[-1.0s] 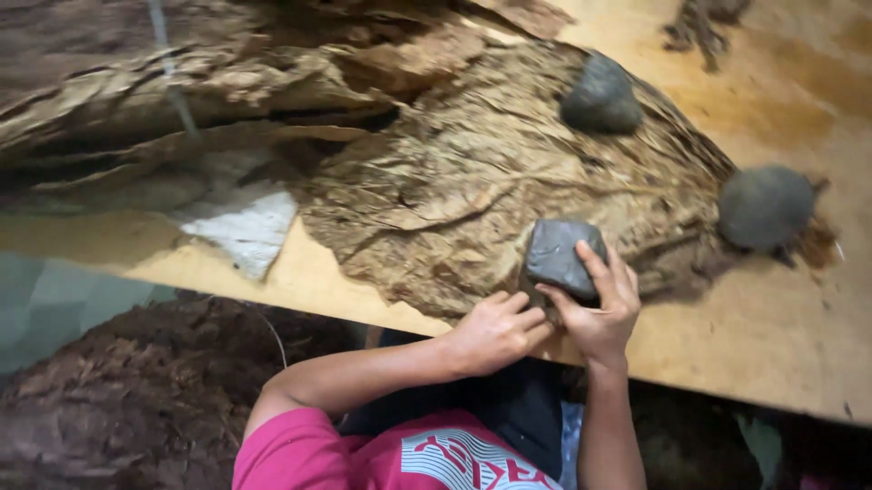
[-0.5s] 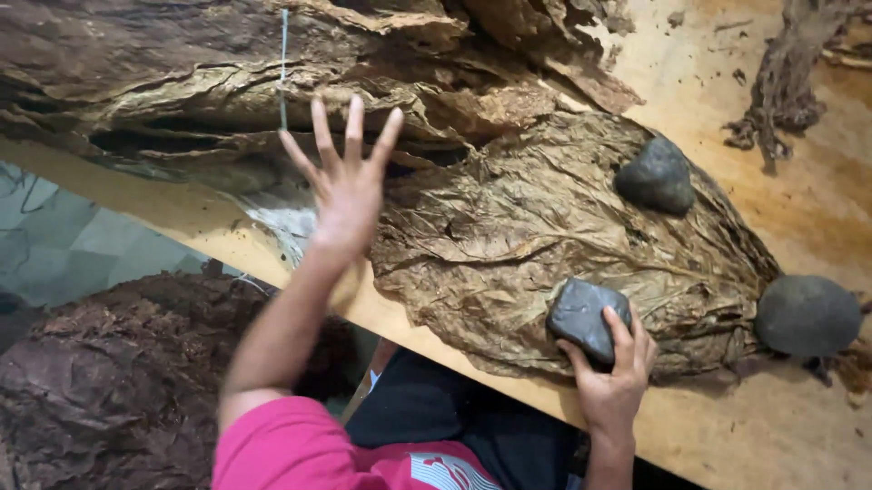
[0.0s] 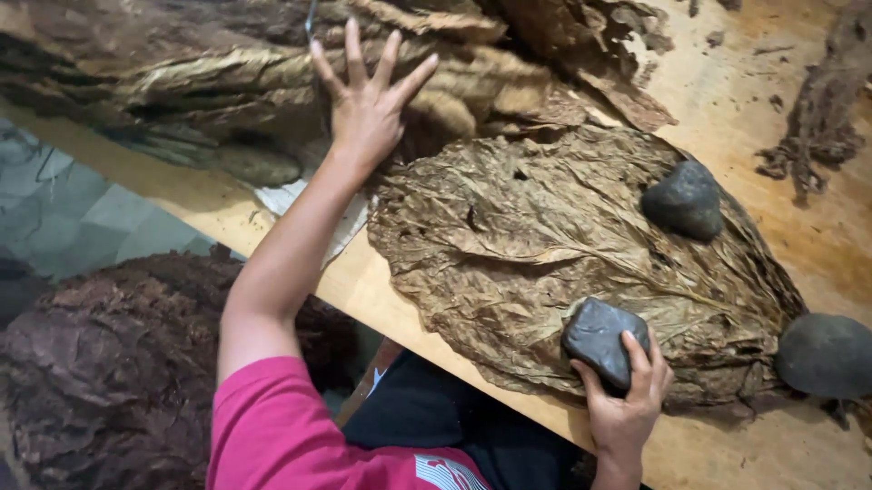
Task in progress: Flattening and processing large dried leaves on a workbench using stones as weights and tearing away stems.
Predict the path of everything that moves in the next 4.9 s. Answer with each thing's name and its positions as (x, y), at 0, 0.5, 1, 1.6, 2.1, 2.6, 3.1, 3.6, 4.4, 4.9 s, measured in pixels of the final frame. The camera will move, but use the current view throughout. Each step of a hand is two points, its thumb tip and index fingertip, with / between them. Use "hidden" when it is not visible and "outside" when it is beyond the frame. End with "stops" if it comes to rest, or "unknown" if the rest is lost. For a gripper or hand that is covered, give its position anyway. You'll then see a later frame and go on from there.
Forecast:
tied bundle of dried leaves: (293, 75) (305, 50) (304, 94) (306, 86) stops
large spread tan leaf: (565, 265) (565, 265) (565, 265) (562, 261) (584, 257) (576, 252) (570, 259) (566, 255) (589, 274) (579, 257)
small dark oblong stone: hidden (455, 171) (455, 171) hidden hidden hidden hidden hidden hidden (473, 169)
left hand: (392, 111)/(438, 58) (417, 35)/outside (427, 113)/(459, 61) (513, 169)/(502, 155) (554, 113)/(552, 89) (523, 132)/(526, 104) (463, 161)/(469, 134) (483, 92)/(504, 61) (638, 197)/(682, 199) (484, 178)/(478, 145)
right hand: (577, 362)/(627, 334) (580, 367)/(628, 340) (576, 361)/(623, 336) (571, 363)/(613, 349) (472, 342)/(496, 308) (453, 329)/(476, 293) (416, 256)/(445, 196) (446, 235)/(451, 191) (480, 222)/(483, 198) (528, 239)/(520, 241)

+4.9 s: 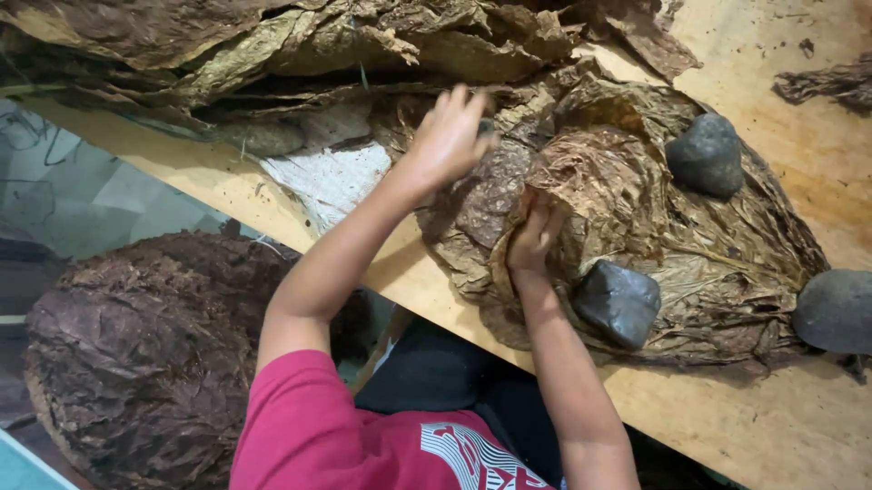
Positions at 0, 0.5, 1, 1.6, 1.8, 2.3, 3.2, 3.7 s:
small dark oblong stone: (485, 129) (375, 107) (465, 149) (431, 150) stops
left hand: (498, 138)/(491, 102) (403, 124)/(382, 78) (468, 180)/(469, 123) (555, 114)/(535, 96) (573, 102)/(564, 90) (625, 80)/(627, 70) (665, 109)/(666, 107) (700, 113)/(670, 99)
right hand: (544, 200)/(536, 203) (448, 191)/(441, 162) (436, 203)/(442, 178) (426, 268)/(439, 233) (429, 262)/(439, 226) (435, 267)/(436, 221) (438, 259)/(442, 215) (450, 254)/(446, 217)

